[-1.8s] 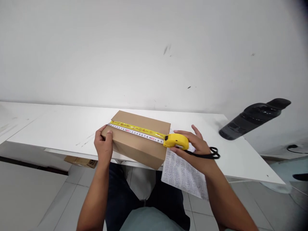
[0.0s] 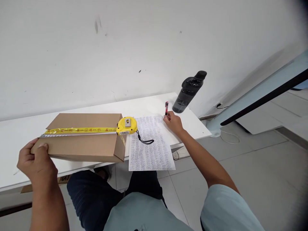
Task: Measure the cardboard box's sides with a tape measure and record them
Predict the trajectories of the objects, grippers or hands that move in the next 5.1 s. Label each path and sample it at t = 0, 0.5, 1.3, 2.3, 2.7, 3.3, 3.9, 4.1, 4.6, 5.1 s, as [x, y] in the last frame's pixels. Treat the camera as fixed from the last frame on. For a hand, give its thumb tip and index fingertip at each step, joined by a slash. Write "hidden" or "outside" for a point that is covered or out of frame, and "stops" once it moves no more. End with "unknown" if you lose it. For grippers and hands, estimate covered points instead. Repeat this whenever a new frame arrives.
brown cardboard box with yellow tape: [83, 137] [86, 140] [98, 143] [91, 151] [91, 150] [76, 159] [76, 159] [77, 158] [81, 153] [85, 151]
yellow tape measure: [127, 126] [127, 126] [129, 130] [126, 133] [125, 150] [121, 142] [113, 127] [116, 124] [124, 116] [112, 124]
red and black pen: [167, 108] [156, 120] hidden hidden [115, 143] stops
left hand: [47, 146]/[38, 138] [46, 146]/[39, 141] [45, 151]/[38, 146] [43, 143]/[47, 141] [61, 114]/[66, 111] outside/[1, 180] [42, 171]/[30, 176] [47, 184]/[26, 177] [66, 180]/[46, 167] [70, 177]/[51, 163]
right hand: [165, 116]/[165, 115] [158, 124]/[157, 121] [128, 137]/[128, 128] [124, 129]/[120, 137] [121, 145]/[121, 153] [116, 130]/[116, 144] [109, 133]/[111, 126] [112, 128]/[115, 118] [116, 120]/[124, 112] [99, 131]/[111, 121]

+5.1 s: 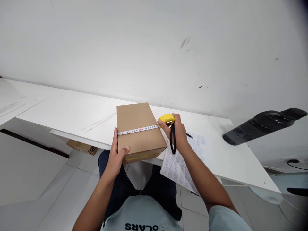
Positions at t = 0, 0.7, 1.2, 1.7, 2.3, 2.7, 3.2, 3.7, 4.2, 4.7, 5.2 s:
brown cardboard box with yellow tape: [140, 132] [138, 130] [137, 129] [139, 127] [140, 126] stops
red and black pen: [189, 135] [182, 128] [180, 128] [197, 134] [223, 142] [224, 142] [224, 143] [225, 143] stops
left hand: [126, 145]/[115, 129] [127, 142]/[115, 127] [126, 141]/[115, 126] [129, 141]/[116, 125] [130, 141]/[117, 124] stops
right hand: [158, 121]/[167, 117] [185, 132]/[186, 125] [187, 134]/[188, 134] unknown

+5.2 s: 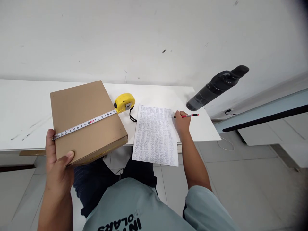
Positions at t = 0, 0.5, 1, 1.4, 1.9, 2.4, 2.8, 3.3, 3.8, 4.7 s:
brown cardboard box with yellow tape: [86, 123] [90, 123] [85, 127] [84, 129] [86, 128] [98, 128] [106, 128] [111, 122] [110, 121] [109, 119]
yellow tape measure: [125, 103] [125, 103] [125, 103] [121, 107] [123, 108] [114, 113] [113, 112] [116, 120] [128, 136] [131, 149]
red and black pen: [186, 116] [172, 121] [165, 116] stops
left hand: [76, 152]/[53, 129] [72, 146]/[56, 127] [68, 147]/[59, 126] [69, 148]/[56, 127] [66, 147]/[54, 127] unknown
right hand: [176, 113]/[181, 119] [171, 116]/[170, 114] [140, 115]/[146, 93] [120, 115]/[122, 103] [119, 116]/[124, 101] [105, 119]/[122, 111] [102, 116]/[112, 102] [109, 124]/[112, 108] [128, 139]/[126, 127] [136, 151]/[140, 135]

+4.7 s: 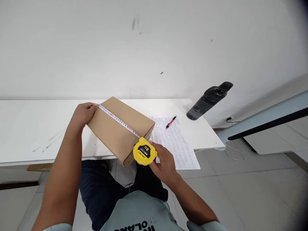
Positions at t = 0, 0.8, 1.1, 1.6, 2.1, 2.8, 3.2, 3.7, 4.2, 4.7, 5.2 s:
brown cardboard box with yellow tape: [120, 129] [122, 131] [122, 133] [121, 134] [120, 134] [122, 133] [122, 133] [122, 135] [117, 133] [117, 133] [113, 136]
yellow tape measure: [144, 152] [157, 143] [155, 145] [151, 140] [152, 140] [157, 142] [155, 147] [156, 146] [149, 146] [111, 211] [145, 128]
left hand: [98, 106]/[99, 108] [98, 108]/[101, 110] [98, 109]/[100, 110] [97, 109]/[100, 112] [98, 109]/[100, 111] [97, 108]/[100, 112] [98, 109]/[100, 111] [100, 110]/[98, 113] [62, 122]/[68, 125] [94, 197]/[105, 197] [116, 168]/[106, 152]
right hand: [148, 155]/[151, 139] [148, 145]/[165, 131] [150, 144]/[156, 138] [148, 143]/[145, 140] [148, 144]/[147, 138] [150, 146]/[160, 130] [147, 148]/[156, 137] [147, 147]/[157, 137] [140, 152]/[149, 139] [112, 212]/[100, 216] [135, 131]/[143, 124]

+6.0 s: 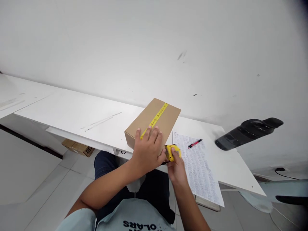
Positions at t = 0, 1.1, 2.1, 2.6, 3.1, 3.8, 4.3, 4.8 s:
brown cardboard box with yellow tape: [154, 125] [148, 128] [147, 128] [121, 118] stops
yellow tape measure: [172, 153] [196, 135] [193, 132] [191, 168] [205, 144] [176, 120] [178, 119] [178, 119]
red and black pen: [195, 143] [195, 143] [195, 143] [195, 143] [195, 143] [195, 143] [174, 130] [184, 118]
left hand: [165, 149]/[164, 133] [111, 112]/[111, 109] [129, 138]/[130, 122] [134, 171]/[141, 171] [177, 178]/[180, 169] [167, 154]/[167, 151] [158, 139]/[154, 141] [167, 121]/[162, 127]
right hand: [173, 147]/[171, 147] [192, 136]/[198, 126] [188, 132]/[194, 122] [194, 170]/[192, 154] [204, 142]/[209, 142] [179, 115]/[180, 120] [178, 130]/[174, 126] [191, 125]/[185, 122]

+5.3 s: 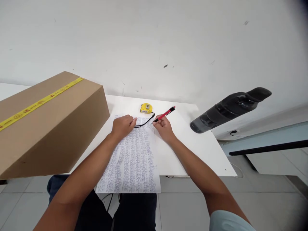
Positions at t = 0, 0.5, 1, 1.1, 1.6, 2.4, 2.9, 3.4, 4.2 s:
red and black pen: [164, 115] [162, 125] [161, 125] [161, 125] [162, 124] [163, 125] [163, 125] [164, 125] [142, 134]
left hand: [135, 119]/[130, 126] [140, 125]/[135, 127] [139, 126]/[135, 127] [139, 126]/[135, 127] [139, 126]/[135, 127] [139, 126]/[136, 127] [139, 126]/[136, 127] [139, 126]/[135, 128] outside
right hand: [152, 123]/[155, 121] [150, 126]/[149, 128] [149, 128]/[149, 129] [150, 128]/[149, 129] [150, 127]/[150, 129] [150, 128]/[151, 131] [151, 128]/[152, 131] [152, 125]/[151, 127] [138, 110]/[145, 106]

